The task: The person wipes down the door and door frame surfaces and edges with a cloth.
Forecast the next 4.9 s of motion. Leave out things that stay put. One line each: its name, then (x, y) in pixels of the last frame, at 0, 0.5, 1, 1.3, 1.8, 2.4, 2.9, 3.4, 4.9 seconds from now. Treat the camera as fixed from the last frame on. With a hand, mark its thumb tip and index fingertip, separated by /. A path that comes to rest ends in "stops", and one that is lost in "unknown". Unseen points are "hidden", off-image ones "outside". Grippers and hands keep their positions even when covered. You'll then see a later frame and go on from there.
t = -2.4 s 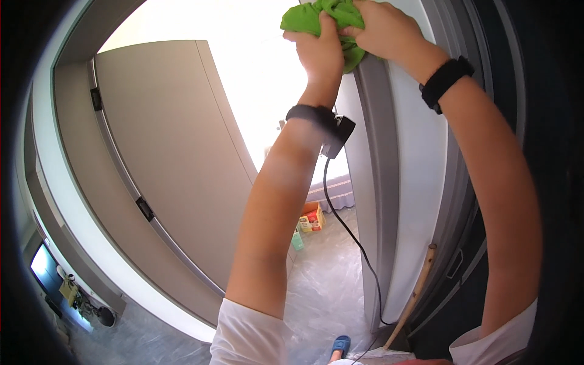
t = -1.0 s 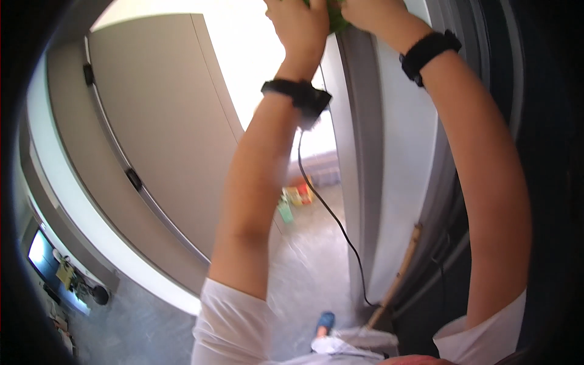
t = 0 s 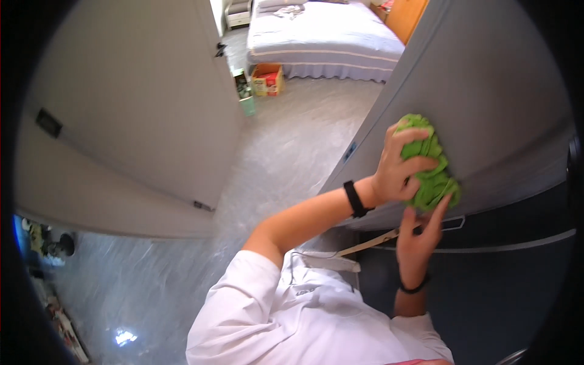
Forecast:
green cloth: (429, 162) (413, 169) (406, 162) (393, 152) (379, 150) (369, 110) (385, 113) (378, 114) (376, 138)
left hand: (416, 175)/(432, 167) (403, 182)/(419, 173) (396, 172)/(404, 169) (384, 156)/(384, 157) (365, 148)/(364, 143) (347, 105)/(370, 90) (369, 117)/(393, 91) (368, 115)/(383, 91) (371, 140)/(386, 121)
right hand: (411, 210)/(448, 190) (400, 204)/(429, 200) (390, 190)/(420, 193) (372, 165)/(406, 179) (367, 157)/(395, 184) (347, 114)/(369, 139) (371, 125)/(388, 145) (354, 127)/(377, 144) (354, 145)/(371, 166)

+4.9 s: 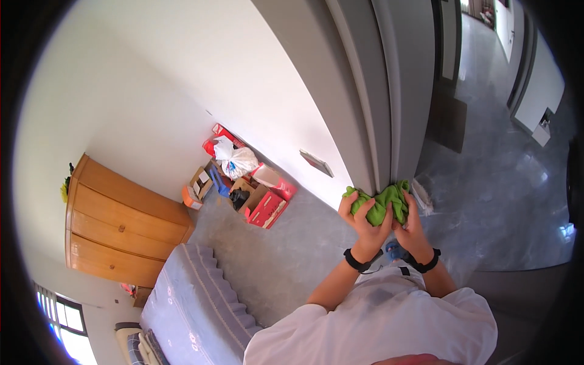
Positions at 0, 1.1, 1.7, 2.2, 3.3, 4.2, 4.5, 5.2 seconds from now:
green cloth: (379, 203) (388, 193) (374, 181) (370, 176) hidden hidden outside (361, 89)
left hand: (386, 204)/(372, 200) (399, 207)/(369, 186) (384, 182)/(348, 176) (380, 178)/(345, 170) unknown
right hand: (391, 220)/(401, 189) (398, 201)/(411, 180) (387, 187)/(395, 170) (382, 183)/(392, 167) unknown

